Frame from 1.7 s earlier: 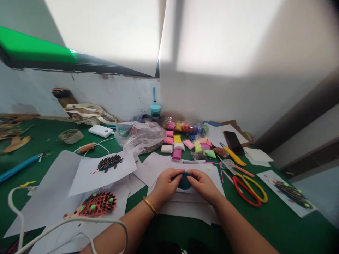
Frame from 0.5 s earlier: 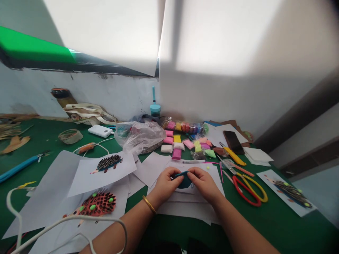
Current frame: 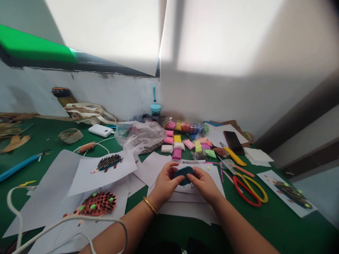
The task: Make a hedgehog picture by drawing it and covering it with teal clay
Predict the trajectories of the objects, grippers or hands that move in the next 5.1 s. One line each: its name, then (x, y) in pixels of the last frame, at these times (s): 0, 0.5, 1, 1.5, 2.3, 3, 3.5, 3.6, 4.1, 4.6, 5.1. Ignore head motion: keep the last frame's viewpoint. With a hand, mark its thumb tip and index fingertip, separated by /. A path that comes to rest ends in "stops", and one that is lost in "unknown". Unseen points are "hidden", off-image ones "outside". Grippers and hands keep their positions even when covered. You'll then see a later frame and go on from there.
teal clay piece: (184, 174) (187, 180) (186, 176) (185, 173) (183, 180) (183, 180) (182, 182) (183, 183) (182, 185) (183, 184) (186, 181)
left hand: (184, 176)/(180, 165) (184, 179)/(186, 171) (184, 176)/(181, 173) (183, 175)/(182, 172) (181, 172)/(182, 174) (183, 178)/(183, 172) (180, 173)/(183, 173) (182, 174)/(183, 172) (183, 177)/(188, 175) (185, 176)/(184, 175) (183, 177)/(184, 172)
right hand: (186, 174)/(184, 175) (188, 171)/(187, 173) (187, 175)/(186, 167) (184, 178)/(182, 173) (184, 179)/(183, 178) (184, 179)/(183, 178) (183, 181)/(180, 180) (183, 181)/(180, 180) (183, 180)/(181, 180) (186, 176)/(184, 172) (189, 172)/(184, 170)

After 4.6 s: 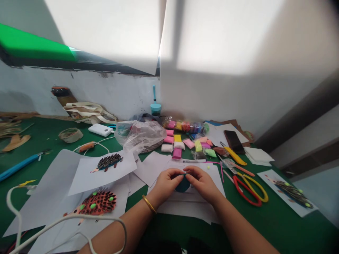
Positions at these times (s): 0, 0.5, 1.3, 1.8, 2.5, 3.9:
teal clay piece: (183, 183) (186, 180) (186, 176) (186, 179) (186, 177) (189, 175)
right hand: (186, 175)/(184, 171) (189, 171)/(185, 169) (191, 169)/(188, 169) (183, 181)/(185, 181) (183, 180)/(183, 177) (189, 174)/(188, 168)

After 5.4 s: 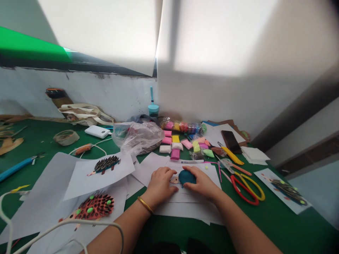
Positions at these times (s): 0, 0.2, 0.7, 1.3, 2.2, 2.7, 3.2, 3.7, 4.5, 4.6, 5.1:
teal clay piece: (187, 177) (187, 177) (183, 180) (187, 194) (186, 179) (186, 178) (185, 178) (187, 178) (183, 178) stops
left hand: (175, 188)/(177, 174) (178, 185)/(178, 171) (181, 177)/(180, 175) (185, 190)/(186, 184) (183, 203)/(184, 202) stops
right hand: (185, 184)/(182, 167) (185, 184)/(182, 166) (185, 183)/(181, 170) (190, 189)/(188, 190) (187, 173)/(184, 175) (187, 172)/(183, 172) (187, 172)/(183, 171) (192, 169)/(185, 164) (188, 177)/(184, 174) (186, 177)/(182, 174) (184, 180)/(179, 177)

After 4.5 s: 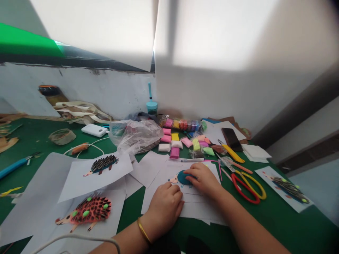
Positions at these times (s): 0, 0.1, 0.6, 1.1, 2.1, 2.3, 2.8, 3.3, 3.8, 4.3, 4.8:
right hand: (187, 176)/(184, 173) (186, 176)/(182, 173) (183, 179)/(178, 177) (183, 179)/(178, 176) (183, 178)/(176, 175) (185, 176)/(179, 173) (186, 175)/(180, 172) (184, 178)/(178, 175) (184, 179)/(178, 176) (185, 178)/(178, 174) (185, 176)/(176, 172)

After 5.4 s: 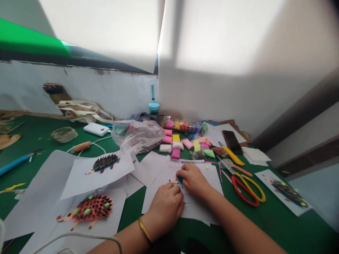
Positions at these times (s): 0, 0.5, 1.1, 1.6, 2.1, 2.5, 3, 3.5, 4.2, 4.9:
right hand: (186, 178)/(177, 177) (190, 176)/(178, 171) (192, 187)/(180, 183) (191, 185)/(179, 181) (190, 186)/(180, 183) (190, 187)/(180, 184) (188, 188)/(179, 185) (190, 187)/(178, 183) (187, 188)/(177, 184) (192, 184)/(182, 179)

